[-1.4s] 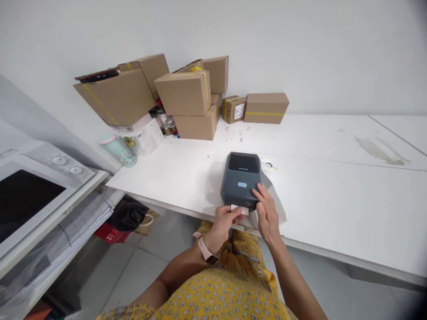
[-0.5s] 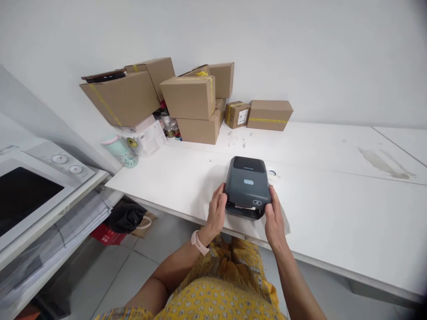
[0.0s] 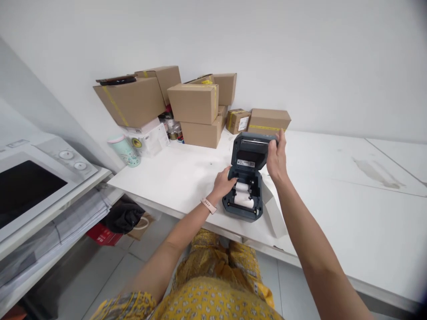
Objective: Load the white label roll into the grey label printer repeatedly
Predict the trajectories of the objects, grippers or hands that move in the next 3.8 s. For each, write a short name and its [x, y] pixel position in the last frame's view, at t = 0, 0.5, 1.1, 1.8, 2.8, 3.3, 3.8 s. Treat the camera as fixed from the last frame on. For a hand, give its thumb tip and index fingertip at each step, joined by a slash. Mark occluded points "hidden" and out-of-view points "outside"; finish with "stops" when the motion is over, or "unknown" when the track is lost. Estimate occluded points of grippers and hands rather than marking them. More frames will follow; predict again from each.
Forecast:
grey label printer: [246, 178] [246, 176] [246, 176] [247, 176] [246, 176] [247, 169] [247, 171]
small white label roll: [242, 188] [241, 187] [268, 180] [283, 198] stops
large white label roll: [270, 179] [270, 179] [270, 179] [270, 179] [260, 174] [241, 180] [241, 182]
left hand: [234, 179]/[232, 167] [235, 186]/[231, 172] [229, 185]/[231, 174] stops
right hand: [272, 140]/[280, 128] [245, 186]/[240, 185] [264, 185]/[262, 177] [287, 198]/[289, 186] [257, 179]/[255, 163] [238, 189]/[236, 176] [239, 186]/[235, 181]

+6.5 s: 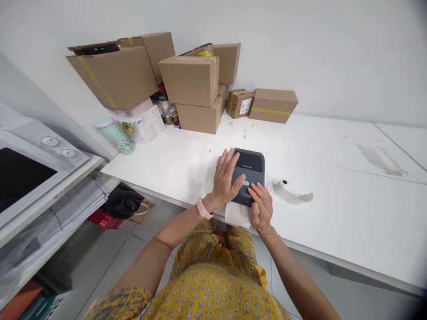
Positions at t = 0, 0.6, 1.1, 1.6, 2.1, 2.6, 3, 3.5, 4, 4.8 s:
grey label printer: [247, 176] [247, 174] [244, 178] [243, 175] [244, 177] [245, 177] [248, 171] [246, 161] [247, 159] [247, 163]
large white label roll: [243, 174] [243, 174] [243, 174] [243, 174] [243, 174] [243, 174] [243, 174] [243, 174] [240, 171] [278, 163]
left hand: [244, 177]/[239, 153] [240, 191]/[236, 172] [243, 214]/[234, 221] [223, 204]/[221, 197] [227, 190]/[223, 177] [226, 190]/[224, 178] [220, 167]/[223, 159] [230, 174]/[228, 168] stops
right hand: [255, 203]/[250, 189] [260, 202]/[252, 189] [262, 203]/[254, 188] [251, 192]/[244, 184] [263, 199]/[263, 183] [260, 203]/[268, 187] [271, 181]/[278, 161] [268, 125]/[285, 105] [237, 179]/[235, 159] [273, 166]/[279, 154]

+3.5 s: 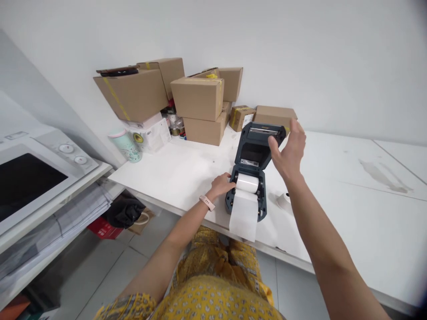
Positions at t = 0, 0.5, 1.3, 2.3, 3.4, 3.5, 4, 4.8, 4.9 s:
small white label roll: [286, 199] [286, 199] [286, 199] [295, 193] [244, 188] stops
large white label roll: [248, 184] [243, 183] [280, 177] [276, 180] stops
right hand: [270, 141]/[285, 124] [241, 191]/[239, 171] [276, 180]/[281, 168] [292, 193]/[280, 189] [241, 191]/[236, 187] [242, 198]/[236, 195] [237, 213]/[232, 201] [238, 214]/[236, 202] [238, 214]/[236, 202]

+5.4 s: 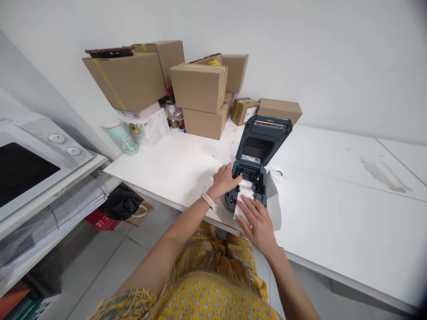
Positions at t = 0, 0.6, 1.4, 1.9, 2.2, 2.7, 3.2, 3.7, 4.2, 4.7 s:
grey label printer: [252, 167] [256, 176] [251, 184] [252, 184] [250, 186] [249, 184] [252, 183] [252, 171] stops
small white label roll: [246, 185] [246, 185] [246, 185] [246, 185] [246, 185] [246, 185] [246, 185] [246, 185] [245, 188] [285, 184]
left hand: [241, 173]/[234, 163] [260, 145]/[266, 142] [242, 209]/[245, 189] [233, 204]/[234, 195] [245, 214]/[242, 225] [235, 211]/[234, 224] [231, 192]/[231, 179] [238, 181]/[236, 165] [237, 182]/[230, 163] [232, 181]/[230, 163]
right hand: [239, 216]/[237, 202] [276, 217]/[268, 205] [263, 188]/[263, 176] [265, 198]/[270, 182] [264, 203]/[254, 193] [256, 199]/[250, 192] [270, 205]/[275, 188] [282, 134]/[301, 118] [246, 182]/[245, 185] [280, 190]/[277, 178]

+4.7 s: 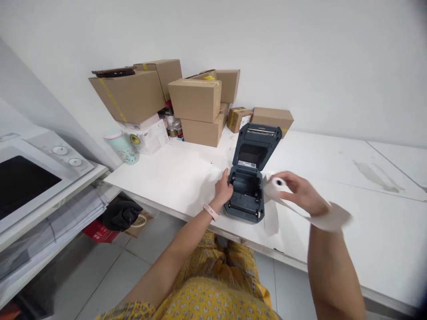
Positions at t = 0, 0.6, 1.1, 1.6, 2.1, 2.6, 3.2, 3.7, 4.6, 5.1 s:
grey label printer: [248, 175] [248, 175] [248, 176] [249, 176] [248, 170] [248, 170] [248, 173] [247, 173] [248, 173] [246, 188]
small white label roll: [277, 187] [286, 204] stops
large white label roll: [274, 180] [274, 180] [275, 181] [283, 170] [242, 182] [242, 184] stops
left hand: [230, 186]/[227, 169] [230, 185]/[228, 170] [230, 186]/[229, 169] [229, 187]/[229, 169] [229, 187]/[227, 170] [229, 186]/[229, 170] [229, 186]/[231, 171] [229, 186]/[230, 171] [239, 211]/[224, 188] [239, 219]/[219, 191]
right hand: [274, 193]/[271, 182] [282, 206]/[285, 198] [272, 187]/[273, 172] [273, 175]/[271, 161] [243, 192]/[239, 178] [240, 185]/[238, 177] [236, 212]/[237, 199] [237, 215]/[236, 201] [278, 126]/[270, 126] [254, 216]/[251, 200]

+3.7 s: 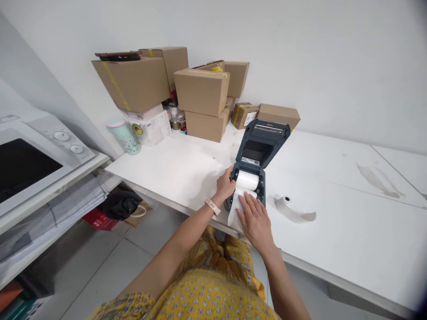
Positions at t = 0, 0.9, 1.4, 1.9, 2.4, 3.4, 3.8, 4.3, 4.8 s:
grey label printer: [251, 170] [253, 170] [250, 184] [250, 185] [255, 185] [250, 186] stops
left hand: [232, 181]/[234, 167] [241, 206]/[226, 183] [241, 214]/[222, 186] [270, 184]/[269, 170] [268, 189]/[268, 168] [247, 223]/[239, 230] [225, 204]/[224, 192] [233, 201]/[228, 186] [233, 202]/[228, 186]
right hand: [239, 210]/[239, 196] [289, 122]/[280, 123] [257, 212]/[254, 196] [259, 216]/[252, 200] [260, 215]/[254, 201] [264, 210]/[253, 199] [252, 193]/[249, 197] [265, 213]/[270, 197] [265, 213]/[271, 197]

